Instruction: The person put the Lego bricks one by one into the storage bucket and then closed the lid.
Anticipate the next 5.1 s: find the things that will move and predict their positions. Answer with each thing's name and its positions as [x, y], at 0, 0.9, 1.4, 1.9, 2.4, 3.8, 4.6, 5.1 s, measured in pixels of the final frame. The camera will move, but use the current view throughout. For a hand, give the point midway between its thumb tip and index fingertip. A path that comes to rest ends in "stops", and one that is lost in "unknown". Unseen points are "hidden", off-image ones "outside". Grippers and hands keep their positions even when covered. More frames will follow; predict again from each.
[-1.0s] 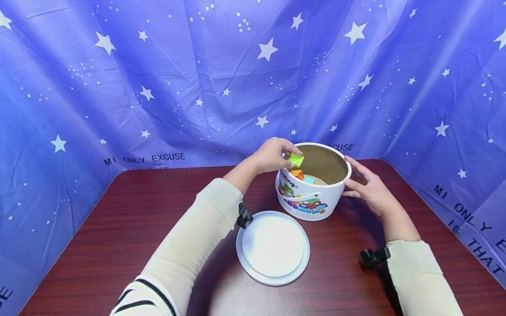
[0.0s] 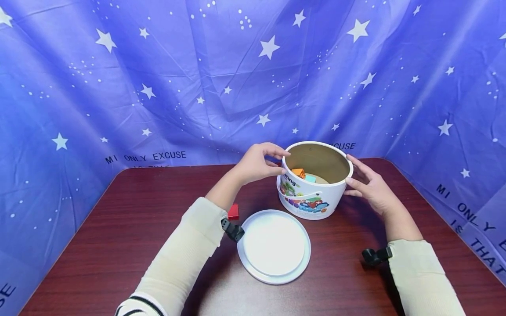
green Lego brick: hidden [196, 211] [196, 211] [196, 211] [196, 211] [196, 210] [195, 205] [201, 200]
left hand: [292, 164] [269, 179] [252, 182] [238, 186] [223, 192] [202, 209] [199, 206] [206, 201]

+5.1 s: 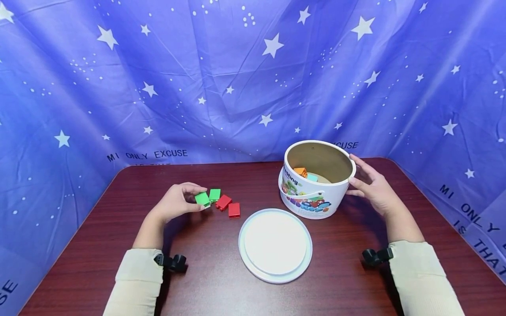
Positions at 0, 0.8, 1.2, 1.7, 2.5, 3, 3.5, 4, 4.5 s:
green Lego brick: [202, 199] [219, 197] [231, 198] [245, 194] [272, 184] [290, 171] [302, 162] [305, 159] hidden
left hand: [207, 200] [225, 199] [237, 199] [252, 196] [279, 186] [297, 172] [309, 163] [312, 160] [305, 157]

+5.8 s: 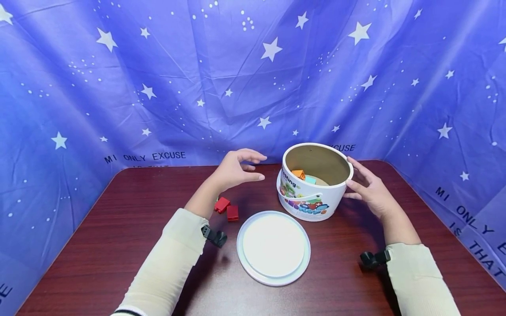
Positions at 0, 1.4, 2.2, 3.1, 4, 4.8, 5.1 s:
white Lego brick: [204, 204] [204, 204] [204, 204] [203, 204] [205, 200] [217, 196] [222, 195]
left hand: [269, 168] [231, 188] [211, 191] [208, 205] [208, 201] [219, 197] [225, 197]

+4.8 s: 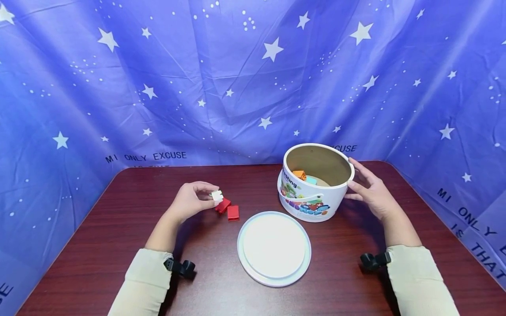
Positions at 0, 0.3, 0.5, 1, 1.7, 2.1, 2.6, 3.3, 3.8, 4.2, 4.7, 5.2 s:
white Lego brick: [217, 197] [223, 195] [228, 196] [242, 193] [265, 184] [278, 181] [293, 171] [304, 162] hidden hidden hidden hidden
left hand: [220, 197] [225, 198] [231, 197] [246, 194] [270, 186] [283, 182] [299, 172] [309, 163] [301, 165] [289, 169] [269, 173] [249, 177]

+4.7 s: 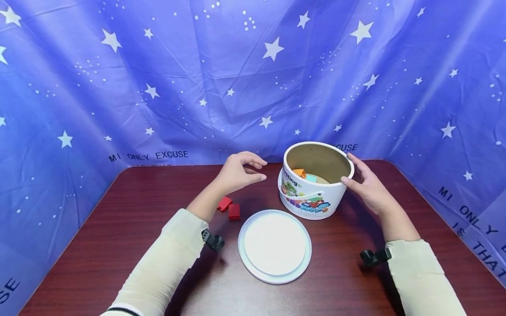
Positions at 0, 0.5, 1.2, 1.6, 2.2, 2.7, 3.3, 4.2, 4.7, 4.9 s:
green Lego brick: [214, 194] [214, 194] [214, 194] [214, 194] [214, 194] [215, 195] [215, 195] [213, 191] [222, 187] [228, 184]
left hand: [269, 172] [250, 176] [226, 187] [218, 191] [218, 195] [219, 195] [219, 197] [218, 193] [228, 189] [233, 188]

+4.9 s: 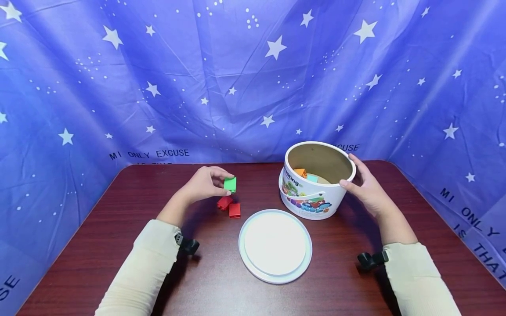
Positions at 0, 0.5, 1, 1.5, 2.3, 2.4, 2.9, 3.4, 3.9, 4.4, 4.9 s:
green Lego brick: [230, 184] [243, 179] [258, 172] [277, 162] hidden hidden hidden hidden hidden hidden hidden
left hand: [234, 187] [248, 182] [262, 174] [282, 165] [302, 154] [299, 155] [281, 158] [264, 166] [252, 173] [238, 184] [229, 194]

